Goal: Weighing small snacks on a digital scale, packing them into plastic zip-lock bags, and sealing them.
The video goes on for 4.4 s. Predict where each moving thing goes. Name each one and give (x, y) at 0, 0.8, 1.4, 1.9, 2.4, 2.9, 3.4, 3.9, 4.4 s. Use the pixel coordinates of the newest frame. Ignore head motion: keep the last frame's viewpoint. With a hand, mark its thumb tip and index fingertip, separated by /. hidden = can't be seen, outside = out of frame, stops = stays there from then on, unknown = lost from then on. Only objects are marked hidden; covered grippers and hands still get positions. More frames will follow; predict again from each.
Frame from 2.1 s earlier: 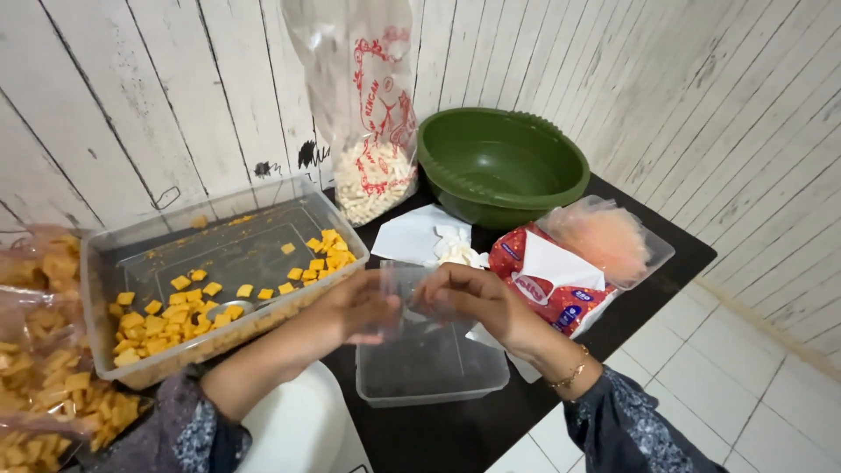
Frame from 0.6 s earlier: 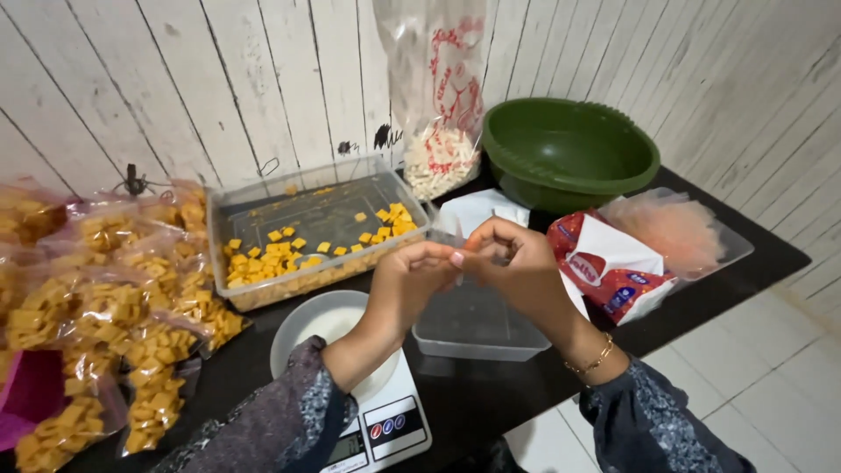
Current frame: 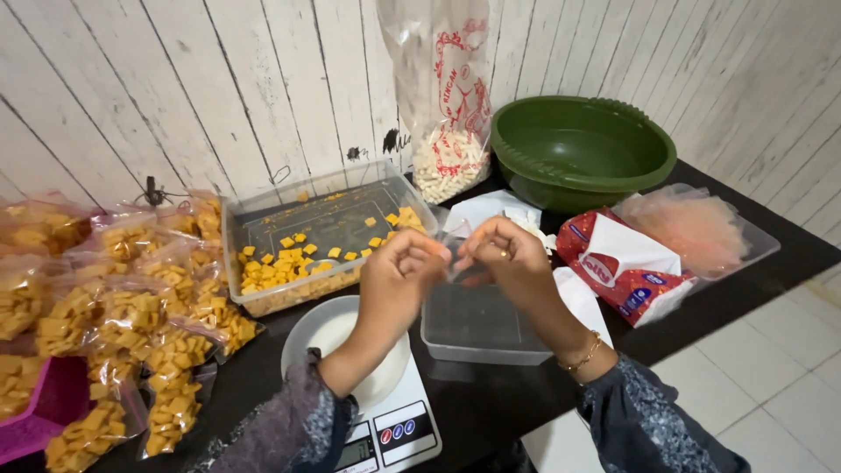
small clear zip-lock bag: (451, 259) (373, 247) (337, 226) (288, 216) (267, 225) (266, 229) (260, 226) (283, 233) (281, 237)
metal spoon: (335, 256) (335, 256) (335, 256) (335, 256) (338, 269) (332, 217) (330, 264) (340, 204) (349, 218)
left hand: (447, 256)/(442, 252) (412, 279)/(367, 194) (370, 230)/(329, 197) (320, 229)/(288, 206) (299, 228)/(267, 221) (297, 231)/(266, 219) (294, 227)/(258, 213) (306, 242)/(282, 224) (305, 241)/(284, 231)
right hand: (466, 245)/(467, 247) (369, 239)/(379, 243) (342, 223)/(344, 222) (341, 224)/(347, 218) (368, 270)/(369, 265) (364, 227)/(354, 220) (344, 257)/(341, 265) (368, 188)/(366, 197) (304, 213)/(304, 218)

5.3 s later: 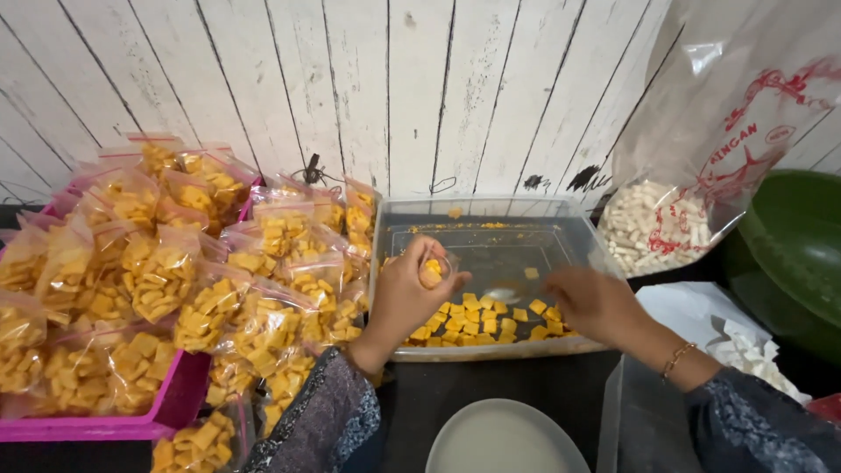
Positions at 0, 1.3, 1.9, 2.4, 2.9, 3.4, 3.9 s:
metal spoon: (519, 294) (461, 245) (490, 265) (507, 277) (494, 318) (462, 259) (473, 296)
right hand: (552, 299)/(541, 288) (514, 239)/(523, 246) (508, 261)/(505, 279) (538, 279)/(537, 285) (526, 313)/(517, 317) (501, 254)/(503, 257) (507, 298)/(503, 298)

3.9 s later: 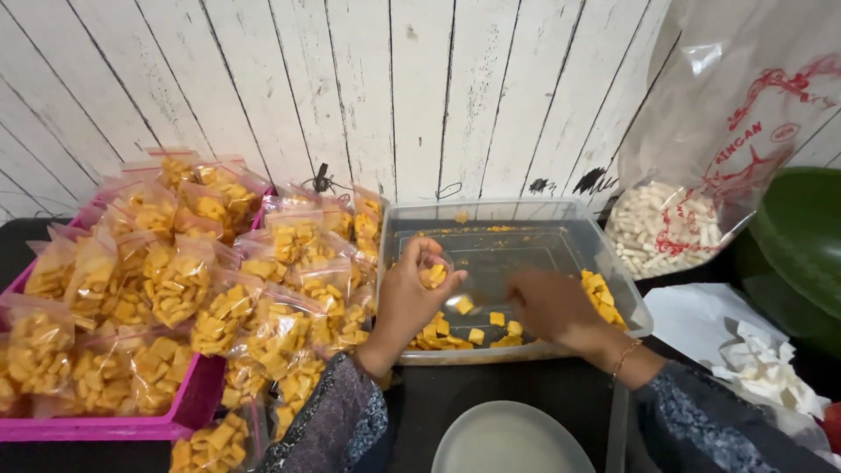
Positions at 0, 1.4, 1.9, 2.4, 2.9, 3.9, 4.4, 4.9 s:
small clear zip-lock bag: (434, 273) (435, 282) (440, 286) (471, 301) (508, 442) outside outside outside
metal spoon: (480, 301) (473, 263) (511, 307) (502, 307) (493, 307) stops
left hand: (464, 278)/(437, 255) (472, 287)/(445, 262) (464, 267)/(434, 232) (505, 302)/(483, 241) outside/(507, 422) outside/(386, 468) outside/(387, 472) outside/(393, 469)
right hand: (513, 302)/(510, 302) (532, 272)/(529, 267) (547, 312)/(541, 307) (497, 289)/(496, 273) (541, 437)/(542, 423) (552, 437)/(555, 439) (539, 432)/(539, 434) (507, 445)/(506, 419)

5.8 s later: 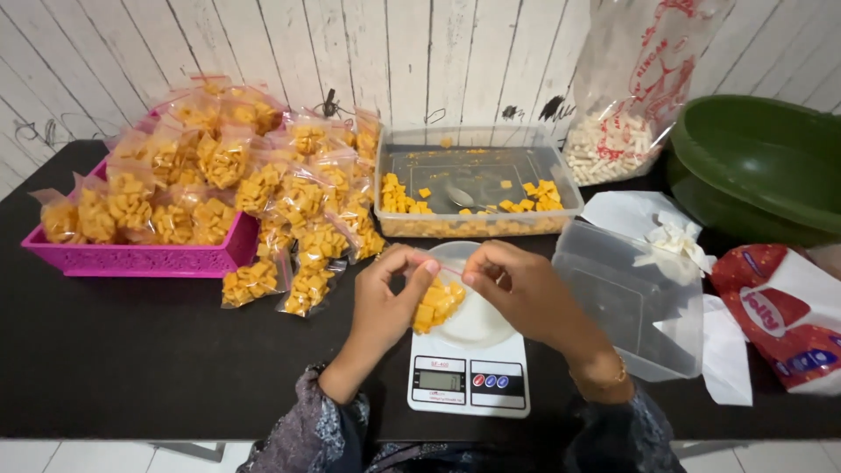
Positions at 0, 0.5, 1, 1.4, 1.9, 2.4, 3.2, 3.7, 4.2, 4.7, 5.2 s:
small clear zip-lock bag: (439, 300) (406, 265) (308, 178) hidden hidden hidden hidden hidden hidden hidden hidden
empty clear plastic container: (627, 298) (627, 298) (627, 298) (627, 298) (627, 298) (599, 298) outside outside outside outside (829, 269)
clear container of zip-lock bags: (825, 259) (825, 259) (825, 259) (825, 259) (825, 259) outside outside outside outside outside (617, 274)
left hand: (436, 263)/(435, 265) (400, 239)/(408, 227) (293, 211)/(293, 189) (324, 259)/(321, 245) (542, 250)/(521, 238) (542, 254)/(524, 255) (765, 125)/(739, 135) (763, 186)/(737, 180) (769, 235)/(726, 232) (744, 178)/(695, 202) (539, 107)/(530, 145)
right hand: (466, 275)/(470, 282) (413, 237)/(413, 246) (324, 160)/(337, 161) (491, 212)/(487, 200) (684, 353)/(692, 367) outside outside outside unknown

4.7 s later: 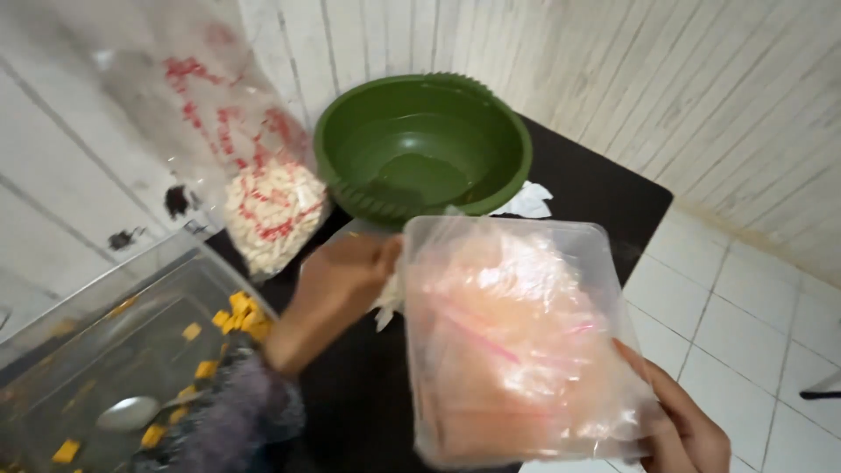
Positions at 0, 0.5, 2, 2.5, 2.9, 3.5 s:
empty clear plastic container: (521, 308) (506, 318) stops
clear container of zip-lock bags: (519, 339) (361, 442) (333, 442) stops
small clear zip-lock bag: hidden hidden hidden (268, 430) (276, 410) (306, 402)
left hand: (400, 244)/(381, 274) (58, 384)/(113, 412) outside (272, 461)/(248, 411) (239, 418)/(253, 422) (235, 417)/(248, 394)
right hand: (638, 413)/(605, 354) (473, 423)/(449, 385) (322, 418)/(316, 396) (340, 394)/(326, 390) (364, 374)/(357, 348) (355, 368)/(351, 376)

